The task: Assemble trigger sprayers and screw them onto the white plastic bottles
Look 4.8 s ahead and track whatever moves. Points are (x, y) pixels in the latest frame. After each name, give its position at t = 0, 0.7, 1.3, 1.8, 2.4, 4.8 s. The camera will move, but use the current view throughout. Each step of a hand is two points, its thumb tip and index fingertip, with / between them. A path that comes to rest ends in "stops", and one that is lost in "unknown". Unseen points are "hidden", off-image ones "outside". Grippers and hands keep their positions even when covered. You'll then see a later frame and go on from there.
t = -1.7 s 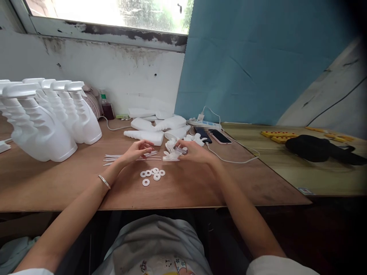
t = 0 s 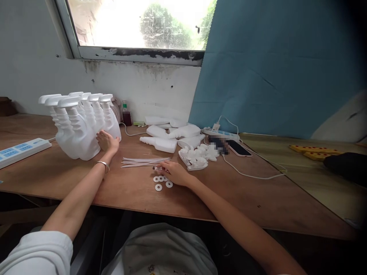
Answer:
small clear-handled screwdriver: (159, 168) (159, 177) (162, 174) stops
white plastic bottle: (112, 126) (115, 127) (139, 122) (168, 143) (164, 143) (130, 134)
white trigger sprayer head: (106, 99) (109, 98) (136, 82) (212, 152) (212, 151) (181, 180)
left hand: (118, 138)/(105, 131) (121, 138)/(112, 137) (141, 134)/(134, 134) (152, 147)/(150, 138) (148, 141)/(150, 137) (120, 133)/(120, 136)
right hand: (160, 170)/(157, 168) (157, 179)/(154, 176) (161, 163)/(163, 154) unknown

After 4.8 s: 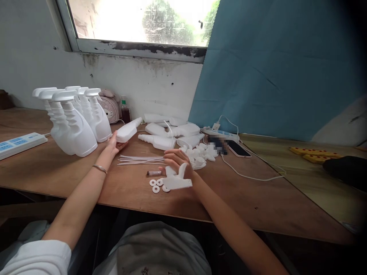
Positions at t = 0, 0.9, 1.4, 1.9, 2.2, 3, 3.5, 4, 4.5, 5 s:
white trigger sprayer head: (177, 180) (163, 173) (160, 175) (164, 157) (154, 148) (154, 151) (155, 151) (142, 141) (131, 134) (131, 134)
thin white dip tube: (169, 130) hidden hidden (215, 172) (206, 175) (201, 186) (203, 188) (184, 189) (160, 151) (152, 157)
left hand: (118, 130)/(118, 132) (123, 136)/(119, 134) (140, 132)/(140, 131) (167, 169)/(170, 156) (159, 148)/(160, 149) (162, 162)/(161, 153) (161, 163)/(160, 154) (147, 139)/(146, 137) (132, 128)/(134, 130) (131, 127)/(134, 130)
right hand: (159, 171)/(164, 167) (159, 163)/(157, 162) (159, 161)/(161, 164) (173, 157)/(172, 157) (161, 158)/(166, 156) (161, 160)/(161, 161) (159, 163)/(159, 169) (159, 157)/(158, 164) (177, 144)/(176, 148) (169, 154)/(170, 149)

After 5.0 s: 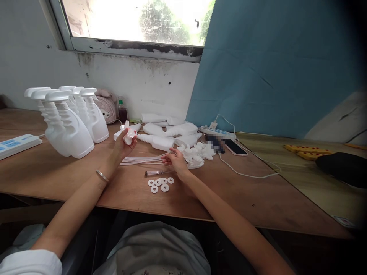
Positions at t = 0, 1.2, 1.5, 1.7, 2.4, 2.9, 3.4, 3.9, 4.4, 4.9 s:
small clear-handled screwdriver: (157, 173) (154, 170) (155, 172) (156, 167) (170, 159) (175, 153) (174, 152) (176, 152) (173, 152) (168, 160)
white trigger sprayer head: (128, 134) (145, 152) (146, 154) (146, 155) (149, 157) (150, 156) (149, 156) (149, 158) (150, 161) (152, 166)
white ring washer: hidden (147, 152) (148, 153) (148, 154) (152, 156) (153, 154) (152, 154) (152, 157) (153, 162) (160, 175)
left hand: (128, 127)/(131, 130) (150, 145)/(154, 152) (152, 147)/(154, 153) (153, 148)/(155, 156) (156, 151)/(152, 160) (156, 150)/(158, 158) (155, 149)/(152, 157) (156, 153)/(154, 161) (158, 156)/(153, 163) (162, 163)/(160, 167)
right hand: (167, 153)/(168, 149) (158, 176)/(154, 179) (156, 176)/(149, 182) (157, 172)/(150, 175) (166, 160)/(170, 160) (173, 152)/(180, 150) (174, 150)/(180, 149) (175, 150)/(181, 149) (170, 148)/(178, 147) (166, 152)/(169, 151)

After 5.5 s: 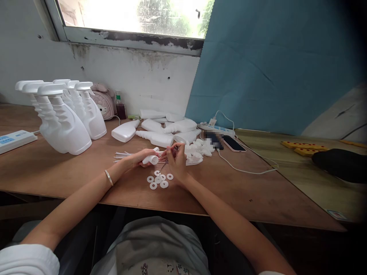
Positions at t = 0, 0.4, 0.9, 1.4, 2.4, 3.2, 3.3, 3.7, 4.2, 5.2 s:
small clear-handled screwdriver: (171, 155) (181, 146) (175, 147) (183, 150) (199, 157) (207, 165) (207, 164) (207, 160) (206, 155) hidden
white trigger sprayer head: (152, 158) (152, 157) (152, 155) (151, 155) (189, 156) (201, 175) (201, 174) (195, 166) stops
white plastic bottle: (75, 135) (75, 135) (75, 135) (75, 135) (75, 135) (75, 135) (75, 135) (75, 135) (75, 135) (71, 126)
right hand: (167, 148)/(172, 149) (179, 140)/(182, 143) (172, 143)/(174, 145) (150, 166)/(146, 161) (193, 160)/(188, 150) (207, 173)/(202, 167) (206, 170)/(206, 167) (199, 162)/(204, 160) (198, 156)/(206, 154) (158, 164)/(158, 162)

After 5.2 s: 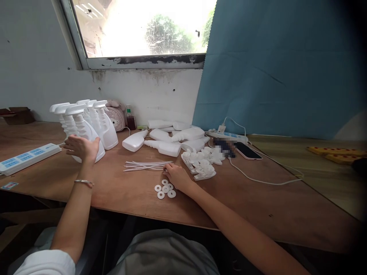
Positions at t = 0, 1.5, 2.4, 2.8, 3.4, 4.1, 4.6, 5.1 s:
white plastic bottle: (89, 139) (165, 148) (159, 148) (158, 146) (156, 143) (158, 141) (157, 145) hidden
white trigger sprayer head: (75, 110) (212, 157) (210, 160) (210, 160) (207, 160) (206, 162) (203, 163) (178, 192)
left hand: (100, 139)/(78, 137) (156, 153)/(154, 142) (151, 149)/(152, 147) (139, 136)/(153, 143) (142, 138)/(145, 132) (142, 141)/(143, 134) (143, 137)/(146, 140) unknown
right hand: (166, 173)/(166, 171) (203, 137)/(194, 140) (194, 146)/(190, 145) (194, 144)/(189, 143) (194, 142)/(185, 143) (194, 144)/(185, 145) (190, 145)/(183, 147) (161, 177)/(162, 169)

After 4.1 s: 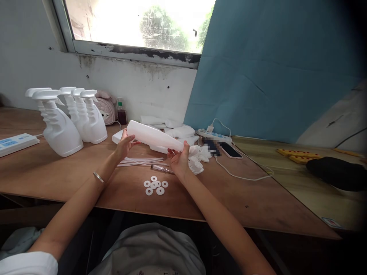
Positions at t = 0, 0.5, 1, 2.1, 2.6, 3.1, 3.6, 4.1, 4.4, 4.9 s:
white plastic bottle: (151, 137) (149, 140) hidden (128, 131) (152, 130) (158, 131) stops
white trigger sprayer head: (196, 158) (193, 159) (172, 186) (154, 191) (153, 192) (152, 189) (160, 157) (146, 150) stops
thin white dip tube: hidden hidden hidden (157, 138) (157, 139) (161, 143) (175, 162) (190, 181) (192, 187) hidden
right hand: (186, 141)/(177, 141) (182, 142)/(175, 143) (153, 172)/(154, 165) (147, 172)/(144, 175) (147, 172)/(145, 176) (150, 166)/(146, 172) (163, 153)/(162, 151) (155, 159)/(156, 155) (153, 159)/(155, 161) (151, 161)/(152, 165)

